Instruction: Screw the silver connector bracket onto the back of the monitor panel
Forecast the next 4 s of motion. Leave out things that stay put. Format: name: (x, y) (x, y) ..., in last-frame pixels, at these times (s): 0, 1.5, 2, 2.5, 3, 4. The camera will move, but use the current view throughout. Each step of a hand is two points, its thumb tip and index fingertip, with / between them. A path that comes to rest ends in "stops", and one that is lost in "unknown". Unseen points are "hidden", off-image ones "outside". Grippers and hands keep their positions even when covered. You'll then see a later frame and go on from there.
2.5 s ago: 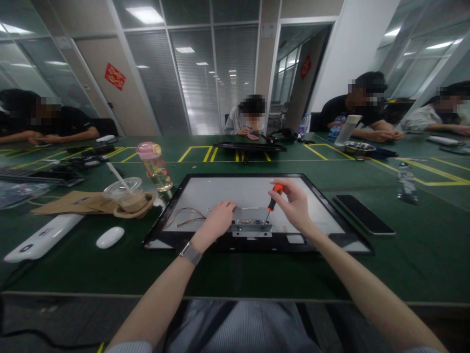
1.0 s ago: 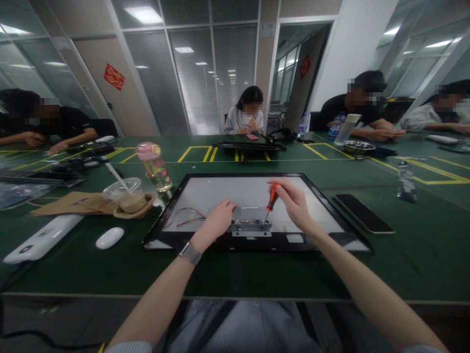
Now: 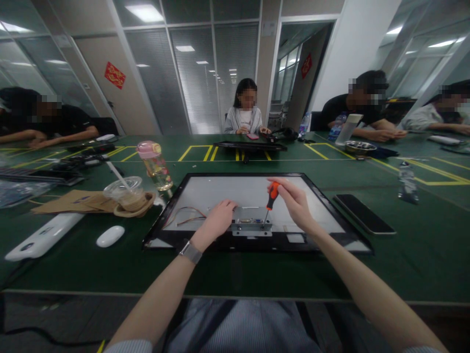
right hand: (278, 187)/(268, 181) (279, 186)/(272, 186) (277, 188)/(271, 188) (274, 193)/(271, 192) (278, 188)/(273, 187) (278, 186)/(271, 186)

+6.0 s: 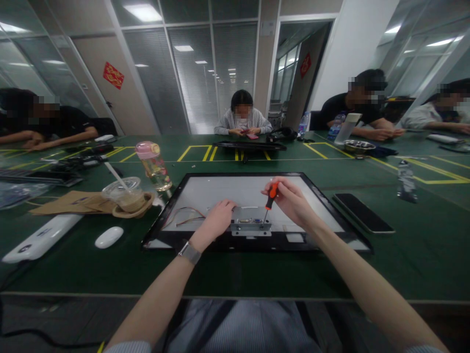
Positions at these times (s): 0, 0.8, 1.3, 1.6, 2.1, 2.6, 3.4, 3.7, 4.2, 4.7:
right hand: (279, 184)/(273, 185) (278, 186)/(272, 185) (275, 187)/(269, 181) (274, 189)/(272, 186) (273, 192)/(275, 191) (269, 194)/(272, 189) (274, 190)/(273, 189) (277, 187)/(269, 184) (269, 195)/(270, 189) (272, 194)/(269, 183)

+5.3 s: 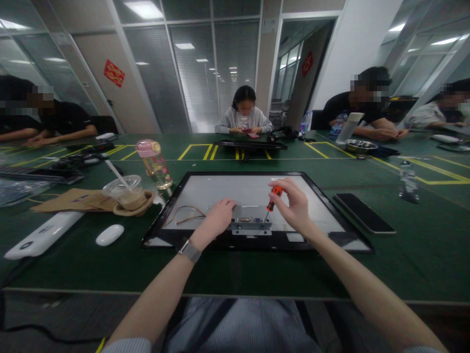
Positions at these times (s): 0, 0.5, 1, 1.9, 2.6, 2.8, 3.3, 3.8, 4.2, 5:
right hand: (271, 193)/(268, 187) (274, 193)/(267, 184) (272, 192)/(269, 185) (277, 187)/(269, 186) (277, 190)/(272, 189) (279, 185)/(274, 189) (276, 204)/(268, 195) (272, 199)/(269, 193) (278, 187)/(267, 182) (271, 193)/(271, 188)

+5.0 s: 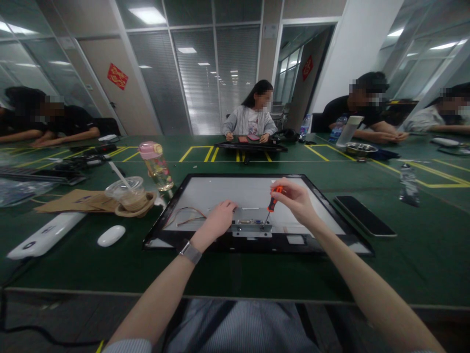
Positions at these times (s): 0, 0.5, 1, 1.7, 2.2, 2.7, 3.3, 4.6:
right hand: (272, 195)/(272, 190) (272, 195)/(272, 191) (281, 188)/(275, 192) (282, 191)/(275, 187) (282, 190)/(275, 190) (281, 189)/(275, 186) (274, 197)/(271, 188) (279, 187)/(272, 184)

